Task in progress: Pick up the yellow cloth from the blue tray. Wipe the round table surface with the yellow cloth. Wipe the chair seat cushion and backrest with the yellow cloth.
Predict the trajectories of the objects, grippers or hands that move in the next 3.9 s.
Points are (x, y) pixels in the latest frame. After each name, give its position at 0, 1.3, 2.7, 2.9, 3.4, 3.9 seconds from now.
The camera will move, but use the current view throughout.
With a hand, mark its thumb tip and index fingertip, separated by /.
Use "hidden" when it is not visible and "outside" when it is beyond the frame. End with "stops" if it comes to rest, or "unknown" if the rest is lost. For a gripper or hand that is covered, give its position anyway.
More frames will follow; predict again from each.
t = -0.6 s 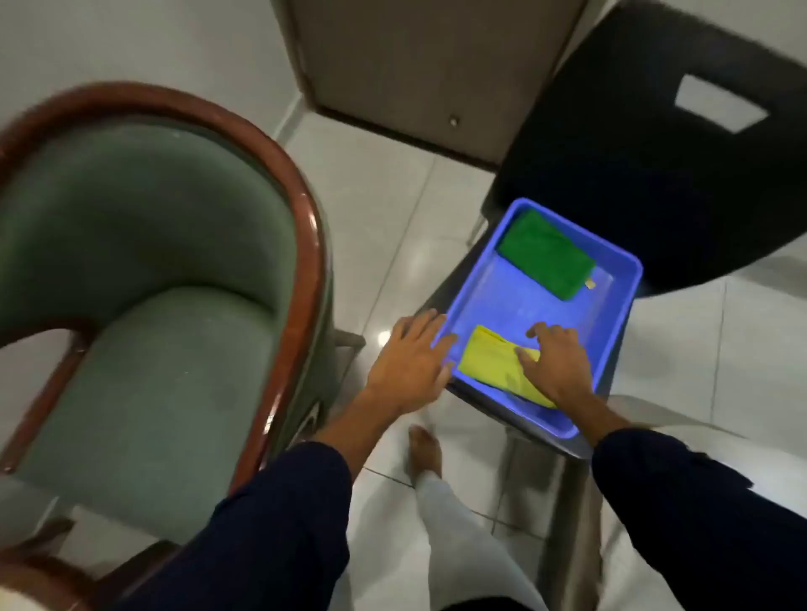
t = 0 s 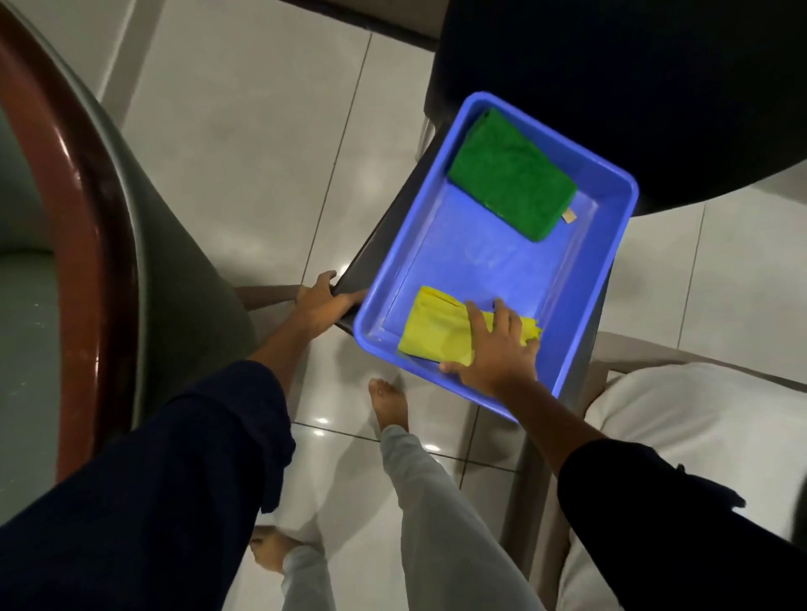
yellow cloth: (464, 330) outside outside outside outside outside
left hand: (371, 290)/(336, 275) outside outside outside outside outside
right hand: (441, 368)/(470, 304) outside outside outside outside outside

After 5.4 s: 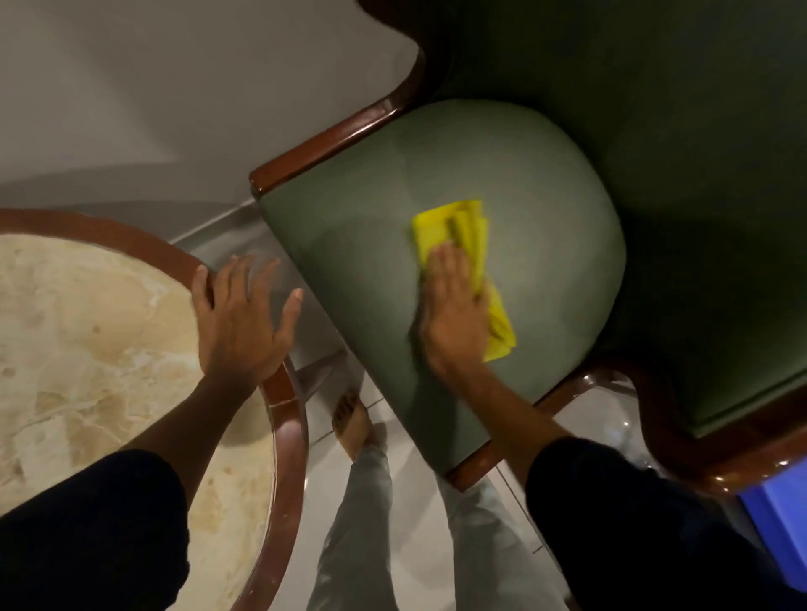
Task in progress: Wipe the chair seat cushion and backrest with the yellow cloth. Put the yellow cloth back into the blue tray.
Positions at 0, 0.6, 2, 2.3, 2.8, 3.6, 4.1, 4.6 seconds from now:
yellow cloth: (463, 275) (582, 271) outside outside outside outside outside outside
left hand: (294, 291)/(267, 266) (354, 293)/(326, 279) outside outside outside outside outside outside
right hand: (432, 297)/(440, 254) (549, 281)/(552, 247) outside outside outside outside outside outside

